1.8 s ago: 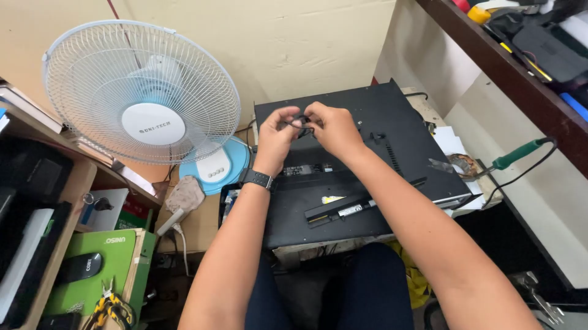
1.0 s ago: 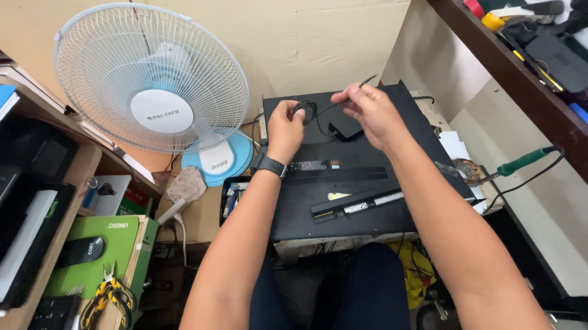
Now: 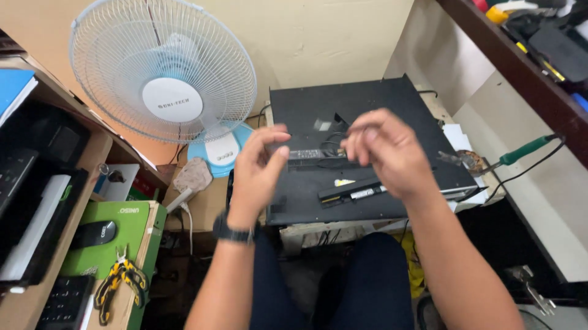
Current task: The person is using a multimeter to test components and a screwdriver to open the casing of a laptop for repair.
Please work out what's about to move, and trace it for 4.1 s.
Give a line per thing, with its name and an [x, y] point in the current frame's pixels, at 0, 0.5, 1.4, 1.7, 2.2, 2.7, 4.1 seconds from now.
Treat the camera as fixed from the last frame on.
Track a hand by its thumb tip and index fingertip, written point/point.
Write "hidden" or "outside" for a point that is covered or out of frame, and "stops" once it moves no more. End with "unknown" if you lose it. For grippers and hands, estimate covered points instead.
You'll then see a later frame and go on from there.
black power adapter with cable: [342, 128] [343, 123] [347, 118] [347, 118] [351, 116] [351, 117] [347, 113]
long black laptop battery: [371, 189] [371, 189] [371, 189] [371, 189] [370, 183] [371, 184] [364, 161]
left hand: [284, 147]/[290, 134] [289, 202]/[284, 190] [257, 206]/[263, 199] [276, 199]/[291, 191] [293, 196]/[282, 183] [250, 154]/[247, 132] [291, 135]/[272, 146]
right hand: [367, 130]/[351, 124] [318, 225]/[305, 217] [382, 213]/[380, 204] [383, 202]/[382, 196] [376, 191]/[370, 173] [376, 192]/[368, 177] [371, 174]/[366, 158]

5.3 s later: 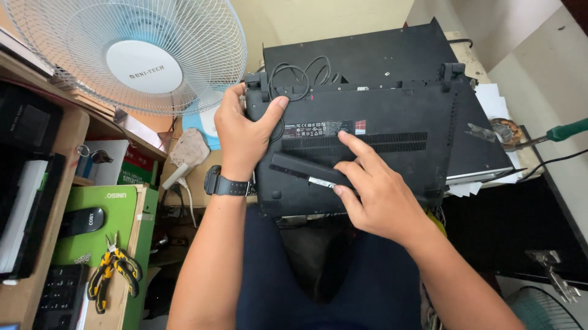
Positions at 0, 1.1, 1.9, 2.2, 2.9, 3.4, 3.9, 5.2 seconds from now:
long black laptop battery: [338, 181] [340, 177] [339, 176] [338, 177] [342, 164] [357, 171] [355, 175] [327, 69]
black laptop: [356, 151] [358, 149] [356, 151] [353, 151] [349, 149] [348, 163] [346, 172] [344, 158]
left hand: [282, 100]/[251, 90] [282, 102]/[248, 85] [278, 105]/[246, 88] [279, 106]/[247, 89] [281, 99]/[250, 92] [281, 118]/[261, 128] [276, 129]/[253, 134] [283, 110]/[265, 114]
right hand: [339, 187]/[337, 171] [341, 186]/[339, 152] [337, 187]/[339, 140] [337, 188]/[337, 138] [344, 176]/[337, 147] [355, 179]/[346, 159] [356, 183]/[345, 164] [310, 82]/[323, 55]

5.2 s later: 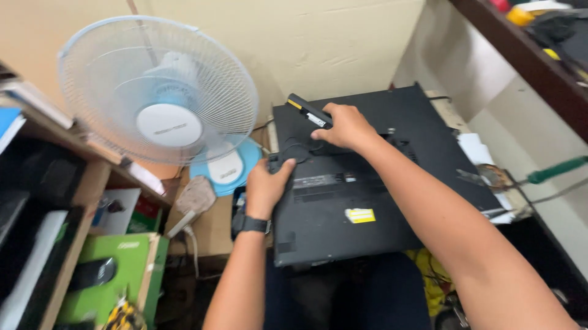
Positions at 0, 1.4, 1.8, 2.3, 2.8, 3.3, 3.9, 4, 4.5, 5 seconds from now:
black power adapter with cable: hidden [404, 129] [386, 134] [362, 133] [354, 141] [352, 150] [353, 154] [351, 158] [353, 156] [358, 152]
long black laptop battery: [331, 124] [446, 152] [438, 151] stops
left hand: [292, 159]/[274, 162] [324, 222]/[322, 196] [320, 214]/[323, 206] [320, 215]/[327, 211] [322, 237]/[322, 226] [313, 251]/[311, 236] [312, 257]/[315, 253] [305, 256]/[305, 249] [307, 260]/[307, 258] [312, 268]/[317, 273]
right hand: [316, 135]/[326, 113] [446, 145]/[447, 133] [385, 228]/[380, 223] [336, 195]/[335, 188] [330, 222]/[326, 221] [321, 238]/[318, 241] [319, 242]/[320, 251] [330, 231]/[332, 240] [312, 257]/[310, 257] [331, 265]/[330, 267]

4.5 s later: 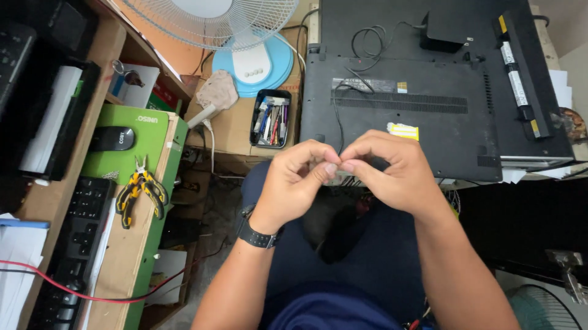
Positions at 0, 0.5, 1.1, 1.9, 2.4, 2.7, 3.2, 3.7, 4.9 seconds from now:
black power adapter with cable: [444, 31] [448, 30] [435, 35] [425, 37] [437, 33] stops
left hand: [337, 163]/[338, 161] [341, 173]/[347, 177] [341, 182]/[346, 184] [330, 178]/[333, 177] [326, 167]/[330, 158] [334, 165]/[337, 150] [335, 158]/[344, 157] [335, 154]/[333, 140] [345, 158]/[346, 147]
right hand: [343, 162]/[342, 161] [360, 175]/[358, 177] [358, 174]/[354, 188] [344, 168]/[346, 183] [377, 152]/[373, 151] [346, 158]/[341, 165] [364, 152]/[354, 188] [344, 160]/[344, 153] [355, 151]/[351, 158]

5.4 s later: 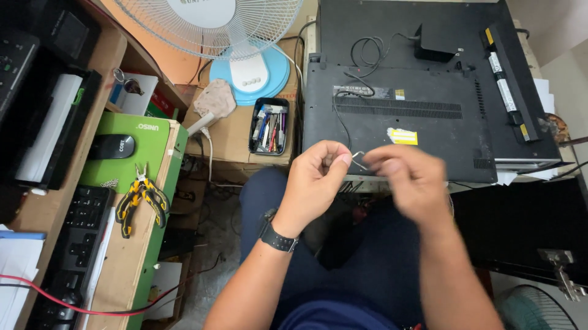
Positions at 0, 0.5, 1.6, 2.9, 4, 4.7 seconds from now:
black power adapter with cable: [436, 42] [439, 42] [444, 40] [446, 40] stops
left hand: [345, 157]/[350, 158] [365, 164]/[374, 166] [372, 172]/[379, 175] [372, 169]/[371, 170] [371, 167]/[383, 141] [362, 157]/[365, 134]
right hand: [387, 155]/[368, 158] [380, 156]/[376, 161] [384, 166]/[381, 178] [383, 157]/[381, 164] [389, 150]/[385, 159] [414, 138]/[403, 152]

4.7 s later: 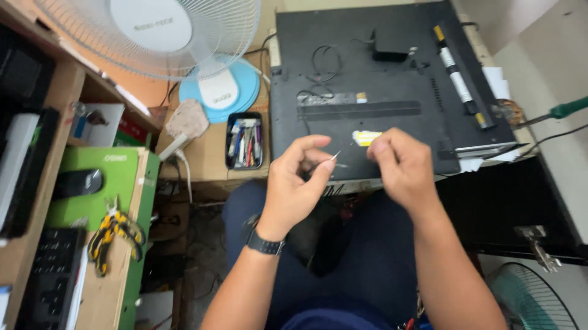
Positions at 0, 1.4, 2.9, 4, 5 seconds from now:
black power adapter with cable: [391, 44] [217, 31] [203, 152] [195, 146] [186, 141]
left hand: [329, 164]/[328, 141] [199, 210]/[202, 194] [179, 173]/[164, 171] [182, 157]/[177, 146] [162, 157]/[137, 150]
right hand: [376, 139]/[369, 153] [227, 63]/outside [207, 150]/[201, 144] [198, 149]/[207, 137] [198, 145]/[197, 124]

